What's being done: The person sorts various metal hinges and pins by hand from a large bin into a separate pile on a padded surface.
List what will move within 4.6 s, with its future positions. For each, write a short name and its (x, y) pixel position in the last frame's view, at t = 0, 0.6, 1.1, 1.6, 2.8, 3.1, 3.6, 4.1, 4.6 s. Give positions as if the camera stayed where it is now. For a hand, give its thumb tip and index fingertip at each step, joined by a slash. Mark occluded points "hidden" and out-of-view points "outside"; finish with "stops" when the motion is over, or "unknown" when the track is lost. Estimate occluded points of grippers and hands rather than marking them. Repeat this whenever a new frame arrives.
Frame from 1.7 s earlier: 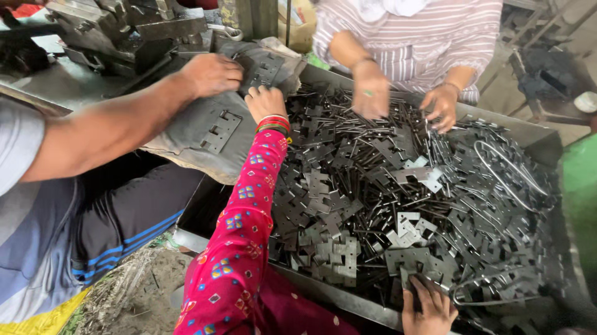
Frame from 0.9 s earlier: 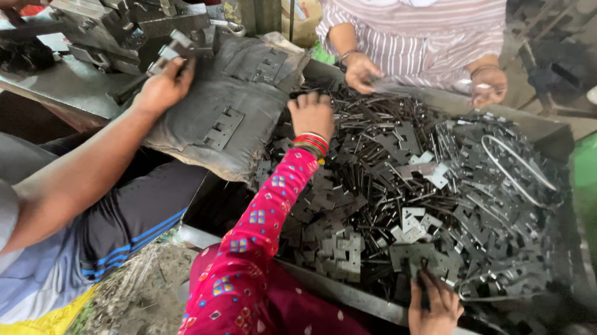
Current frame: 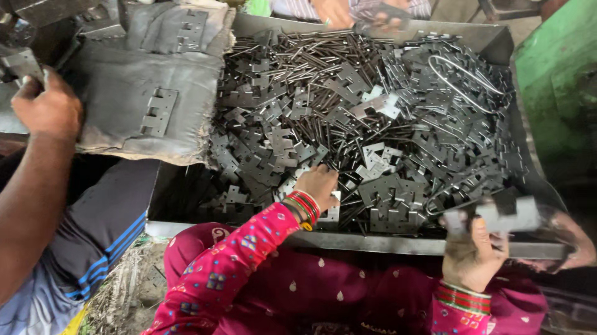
notched steel hinge leaf: (494, 216) (359, 219) (411, 217) (379, 200) hidden hidden hidden hidden hidden
notched steel hinge leaf: hidden (331, 169) (332, 136) (346, 172) (152, 111) stops
notched steel hinge leaf: hidden hidden hidden hidden (443, 202) (426, 214) (368, 198) (349, 195) (412, 210)
notched steel hinge leaf: hidden hidden hidden hidden hidden hidden (329, 172) (320, 161) (327, 164)
left hand: (337, 202)/(332, 183) (331, 163)/(326, 160) (316, 128)/(330, 125) (345, 178)/(345, 165) (325, 193)/(324, 184) (324, 190)/(323, 183) (343, 182)/(335, 168) (319, 154)/(322, 152) (328, 155)/(333, 159)
right hand: (478, 217)/(486, 203) (364, 227)/(363, 210) (415, 199)/(410, 193) (374, 197)/(370, 190) (479, 202)/(466, 194) (452, 197)/(434, 190) (363, 195)/(365, 189) (353, 212)/(352, 194) (432, 191)/(419, 190)

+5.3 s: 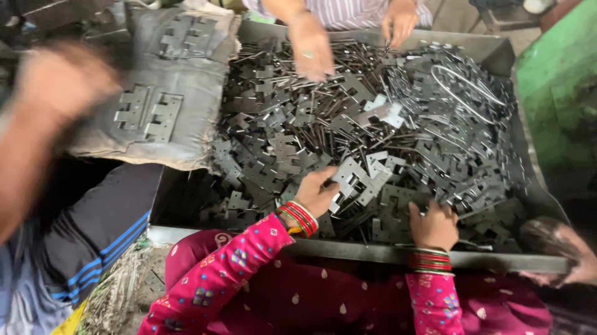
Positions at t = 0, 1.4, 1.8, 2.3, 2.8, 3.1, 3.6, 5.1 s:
notched steel hinge leaf: hidden (472, 225) (398, 204) (361, 187) (387, 222) (387, 202) hidden hidden
notched steel hinge leaf: hidden hidden (280, 147) (322, 153) (357, 181) (346, 172) (148, 102) (118, 117)
notched steel hinge leaf: hidden hidden hidden hidden hidden hidden (383, 180) (411, 199)
left hand: (337, 185)/(341, 170) (315, 168)/(303, 162) (310, 168)/(303, 162) (326, 153)/(322, 160) (367, 190)/(364, 181) (339, 184)/(338, 171) (159, 102)/(149, 92) (302, 126)/(294, 109)
right hand: (411, 203)/(432, 203) (498, 227)/(475, 217) (390, 196)/(382, 200) (352, 181)/(360, 178) (402, 205)/(390, 203) (382, 192)/(375, 190) (372, 182)/(389, 185) (409, 186)/(406, 188)

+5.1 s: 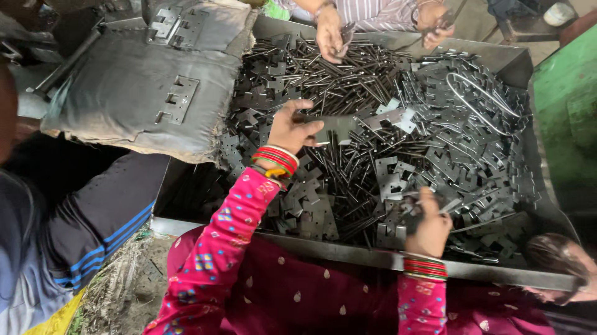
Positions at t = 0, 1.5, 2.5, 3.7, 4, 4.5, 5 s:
notched steel hinge leaf: (334, 128) (178, 104) (178, 104) (178, 104) (178, 104) hidden hidden
notched steel hinge leaf: hidden (392, 176) (421, 183) (402, 181) hidden hidden hidden
notched steel hinge leaf: hidden hidden hidden (312, 114) (123, 70) hidden hidden
notched steel hinge leaf: hidden hidden hidden hidden hidden (401, 189) (433, 218)
left hand: (320, 127)/(313, 108) (241, 98)/(226, 89) (328, 171)/(319, 168) (296, 133)/(299, 122) (120, 85)/(114, 78) (308, 129)/(299, 122) (310, 187)/(325, 168)
right hand: (423, 194)/(420, 195) (380, 188)/(406, 178) (410, 177)/(420, 170) (384, 177)/(399, 170) (394, 176)/(419, 174) (382, 190)/(410, 176) (465, 192)/(446, 191)

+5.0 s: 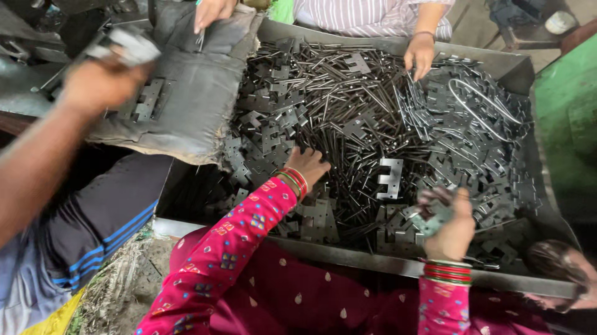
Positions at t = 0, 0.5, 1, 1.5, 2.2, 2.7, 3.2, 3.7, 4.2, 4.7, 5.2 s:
notched steel hinge leaf: (431, 216) (390, 193) (383, 213) hidden hidden hidden hidden hidden hidden hidden hidden
notched steel hinge leaf: hidden (343, 160) (369, 196) (229, 66) (191, 99) (191, 99) (191, 99) hidden hidden hidden hidden
notched steel hinge leaf: hidden hidden hidden (432, 194) (428, 193) (398, 193) (420, 209) (405, 198) (380, 200) hidden hidden
notched steel hinge leaf: hidden hidden hidden hidden hidden hidden (347, 162) (346, 151) (374, 197) (274, 95) (191, 79)
left hand: (309, 185)/(324, 167) (337, 142)/(344, 144) (374, 199)/(363, 190) (224, 82)/(223, 72) (333, 187)/(328, 179) (339, 210)/(336, 192) (334, 153)/(335, 137) (342, 150)/(343, 148) (368, 209)/(367, 185) (265, 99)/(273, 86) (188, 97)/(182, 80)
right hand: (462, 190)/(443, 189) (382, 193)/(392, 189) (399, 186)/(386, 189) (420, 196)/(436, 196) (413, 194)/(428, 188) (404, 186)/(413, 179) (445, 185)/(430, 192) (386, 190)/(391, 188) (391, 188)/(369, 189) (389, 229)/(404, 208) (452, 208)/(460, 205)

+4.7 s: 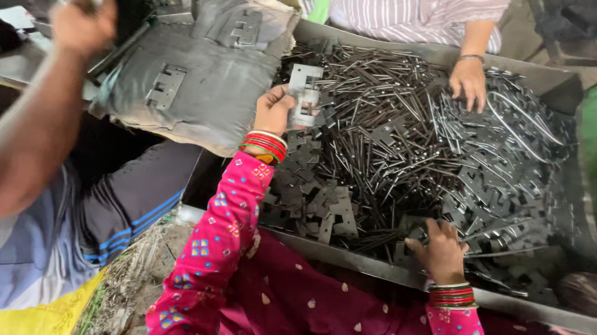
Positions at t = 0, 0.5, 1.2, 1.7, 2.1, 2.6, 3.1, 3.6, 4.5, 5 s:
notched steel hinge leaf: (304, 95) (224, 73) (185, 95) stops
notched steel hinge leaf: hidden (498, 231) (513, 253) (394, 223) (457, 241) (410, 228) hidden hidden hidden hidden
notched steel hinge leaf: hidden hidden hidden (374, 206) (379, 154) (391, 185) (278, 79) (257, 85) (220, 97) (220, 97)
notched steel hinge leaf: hidden hidden hidden hidden hidden hidden (433, 238) (438, 230) (390, 247) (443, 246)
left hand: (294, 98)/(303, 86) (219, 91)/(214, 74) (350, 218)/(351, 214) (366, 203)/(366, 198) (375, 155)/(380, 152) (380, 199)/(381, 187) (269, 102)/(268, 88) (233, 73)/(212, 55) (337, 187)/(335, 181) (361, 170)/(363, 155)
right hand: (407, 242)/(425, 222) (479, 227)/(487, 225) (528, 255)/(515, 246) (390, 233)/(399, 225) (481, 221)/(465, 221) (400, 226)/(401, 216) (426, 243)/(433, 235) (450, 247)/(451, 231) (388, 255)/(385, 238) (455, 235)/(450, 230)

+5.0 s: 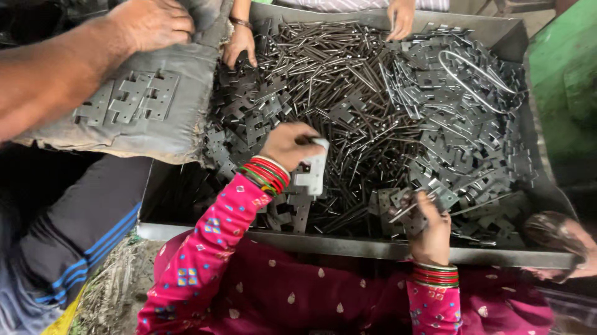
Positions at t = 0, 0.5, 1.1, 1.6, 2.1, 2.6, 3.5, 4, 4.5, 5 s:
notched steel hinge leaf: (410, 212) (374, 187) hidden hidden hidden hidden hidden hidden hidden hidden
notched steel hinge leaf: (312, 167) (365, 187) (171, 61) (160, 81) (150, 100) (150, 100) (150, 100) (150, 100) hidden hidden
notched steel hinge leaf: hidden hidden (425, 205) (429, 206) (453, 176) (361, 192) (368, 205) hidden hidden hidden
notched steel hinge leaf: hidden hidden hidden hidden hidden (305, 187) (333, 168) (330, 146) (293, 104) (129, 35)
notched steel hinge leaf: hidden hidden hidden hidden hidden hidden hidden hidden (419, 204) (352, 188)
left hand: (320, 152)/(319, 136) (362, 210)/(356, 194) (162, 87)/(157, 78) (129, 70)/(90, 44) (306, 185)/(301, 181) (306, 190)/(297, 168) (340, 153)/(340, 158) (321, 160)/(321, 137) (292, 138)/(292, 118) (130, 43)/(129, 44)
right hand: (419, 199)/(415, 195) (379, 191)/(370, 180) (411, 207)/(429, 197) (412, 208)/(432, 199) (462, 207)/(468, 190) (348, 190)/(359, 184) (386, 185)/(371, 182) (382, 202)/(406, 186) (442, 183)/(413, 172) (339, 185)/(348, 188)

